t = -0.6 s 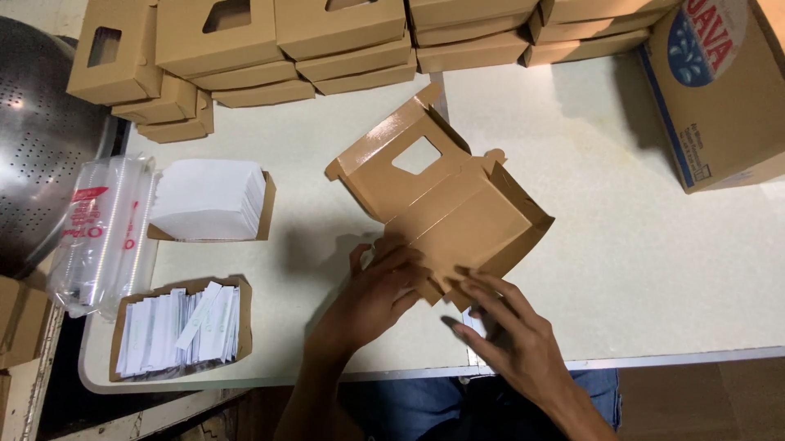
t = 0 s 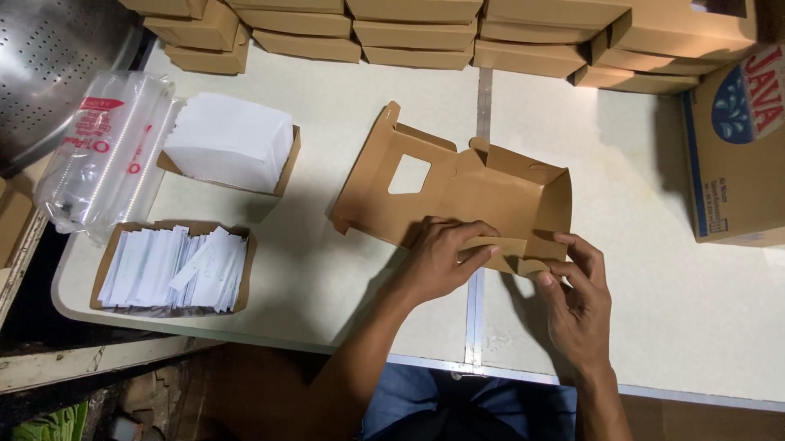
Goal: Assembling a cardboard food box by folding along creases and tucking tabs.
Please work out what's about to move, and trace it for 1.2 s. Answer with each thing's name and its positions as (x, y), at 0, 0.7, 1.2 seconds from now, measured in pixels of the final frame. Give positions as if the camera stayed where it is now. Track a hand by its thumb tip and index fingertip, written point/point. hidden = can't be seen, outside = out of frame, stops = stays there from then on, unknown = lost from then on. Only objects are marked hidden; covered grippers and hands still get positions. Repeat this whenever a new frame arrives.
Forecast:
brown cardboard food box with window: (459, 196) (447, 194) (437, 201)
right hand: (542, 272)/(533, 273) (508, 257)/(508, 262) (507, 258)/(519, 264)

